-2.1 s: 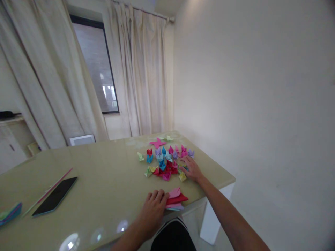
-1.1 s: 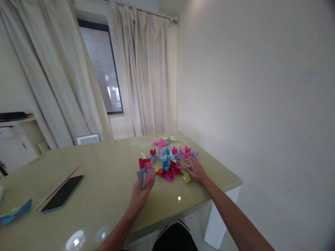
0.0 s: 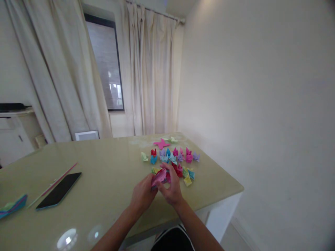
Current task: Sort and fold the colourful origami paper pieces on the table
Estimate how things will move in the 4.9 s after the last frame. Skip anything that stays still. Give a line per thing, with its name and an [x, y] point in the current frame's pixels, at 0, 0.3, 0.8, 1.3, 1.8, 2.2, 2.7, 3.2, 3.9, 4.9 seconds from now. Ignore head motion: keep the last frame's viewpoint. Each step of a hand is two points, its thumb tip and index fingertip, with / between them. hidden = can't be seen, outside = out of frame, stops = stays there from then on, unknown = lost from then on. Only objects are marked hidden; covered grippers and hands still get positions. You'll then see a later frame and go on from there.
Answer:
stack of folded paper planes: [160, 178] [158, 182] [156, 181] [158, 182] [158, 192] [157, 192] [156, 192] [153, 192] [152, 197] [153, 191]
pink folded paper plane: [160, 177] [158, 182] [157, 181] hidden hidden hidden hidden hidden hidden [155, 190]
left hand: [154, 186]/[156, 180] [151, 187]/[154, 180] [156, 186]/[157, 174] [156, 188]/[158, 180] [151, 197]/[156, 190] [153, 199]/[155, 193] [155, 200]/[156, 199] [145, 194]/[144, 203] [144, 200]/[151, 195] [146, 203]/[150, 188]
right hand: [154, 183]/[160, 165] [158, 181]/[160, 171] [158, 179]/[160, 171] [159, 181]/[160, 171] [164, 187]/[160, 171] [155, 201]/[154, 176] [153, 187]/[159, 190] [152, 188]/[156, 188] [153, 197]/[150, 195] [160, 191]/[161, 197]

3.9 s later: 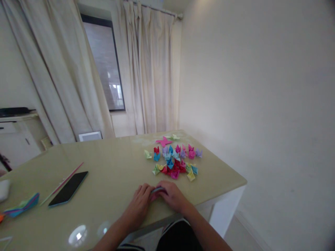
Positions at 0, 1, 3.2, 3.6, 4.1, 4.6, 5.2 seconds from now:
stack of folded paper planes: [157, 192] [158, 187] [159, 189] [162, 186] [173, 173] [166, 165] [164, 166]
pile of colourful paper cranes: [174, 161] [174, 161] [174, 161] [174, 161] [174, 161] [171, 155] [171, 159]
pink paper pinwheel: [164, 142] [164, 142] [164, 142] [164, 142] [164, 142] [164, 142] [150, 149]
pale green paper pinwheel: [174, 137] [174, 137] [174, 137] [174, 137] [174, 137] [162, 137] [130, 134]
right hand: [158, 192]/[155, 191] [165, 186]/[166, 192] [169, 203]/[146, 202] [189, 160]/[193, 152] [183, 142]/[185, 142] unknown

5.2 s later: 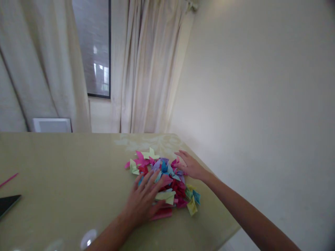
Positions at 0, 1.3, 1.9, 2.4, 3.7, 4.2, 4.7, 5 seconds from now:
stack of folded paper planes: [162, 201] [161, 189] [142, 179] [155, 182] [151, 179] [147, 170] [146, 172] [151, 165]
pile of colourful paper cranes: [166, 178] [141, 174] [134, 178] [134, 170] [120, 178] [121, 178] [120, 178] [120, 185]
pink paper pinwheel: [138, 162] [120, 167] [105, 202] [94, 192] [93, 194] [90, 194] [111, 202] [111, 202]
pale green paper pinwheel: [150, 154] [150, 154] [150, 154] [150, 154] [150, 154] [150, 154] [130, 161] [122, 163]
yellow paper crane: [192, 206] [180, 171] [173, 162] stops
left hand: [162, 197]/[164, 174] [143, 163]/[138, 162] [141, 234]/[148, 186] [132, 176]/[132, 161] [129, 189]/[132, 170] [126, 181]/[127, 169] unknown
right hand: [173, 166]/[172, 153] [171, 212]/[171, 177] [137, 170]/[135, 156] [168, 173]/[166, 163] [149, 193]/[151, 171] [145, 180]/[150, 168] [150, 183]/[148, 178] [154, 169]/[151, 168]

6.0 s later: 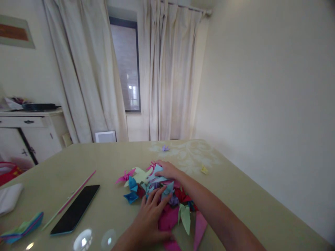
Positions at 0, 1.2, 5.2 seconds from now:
stack of folded paper planes: [158, 175] [152, 168] hidden
pile of colourful paper cranes: [157, 188] [147, 185] [158, 176]
pink paper pinwheel: [169, 220] [165, 192] [189, 173]
pale green paper pinwheel: [141, 175] [133, 183] [138, 216]
left hand: [169, 239]/[172, 194] [139, 206]/[135, 187] [174, 195]/[178, 177]
right hand: [155, 176]/[153, 163] [161, 175]/[162, 167] [195, 192]/[194, 172]

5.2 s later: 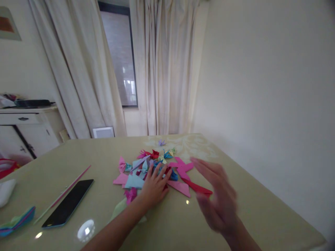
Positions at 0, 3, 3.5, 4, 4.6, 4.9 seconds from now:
pile of colourful paper cranes: [152, 169] [159, 170] [160, 170] [163, 165] [158, 163] [159, 164]
pale green paper pinwheel: [124, 208] [143, 212] [168, 183] [160, 176] [145, 152] [149, 158]
left hand: [167, 188]/[172, 170] [140, 225]/[135, 189] [175, 209]/[187, 193] [163, 180]/[160, 161] [150, 148]/[144, 139] [153, 152]/[150, 146]

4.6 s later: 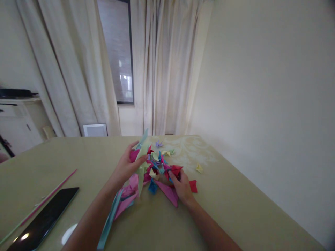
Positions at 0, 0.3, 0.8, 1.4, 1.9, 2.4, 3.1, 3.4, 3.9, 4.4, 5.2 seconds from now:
pile of colourful paper cranes: [156, 170] [157, 172] [159, 174] [156, 174] [154, 174] [159, 171] [161, 173] [161, 173] [161, 173] [162, 174] [157, 180]
pale green paper pinwheel: [142, 159] [146, 166] [151, 167] [162, 178] [162, 178] [164, 169] [156, 160] stops
left hand: [148, 155]/[141, 142] [152, 159]/[148, 150] [153, 158]/[151, 151] [142, 164]/[140, 154] [146, 227]/[141, 189] [162, 187]/[159, 170] [153, 178]/[148, 166] [151, 178]/[147, 164] [147, 177]/[149, 163] [148, 178]/[153, 177] [166, 149]/[163, 147]
right hand: [170, 171]/[170, 169] [172, 169]/[175, 161] [181, 165]/[179, 161] [181, 165]/[181, 160] [164, 206]/[166, 170] [170, 183]/[167, 178] [181, 169]/[175, 164] [181, 169]/[176, 163] [180, 168]/[175, 166] [179, 168]/[175, 167] [170, 176]/[169, 169]

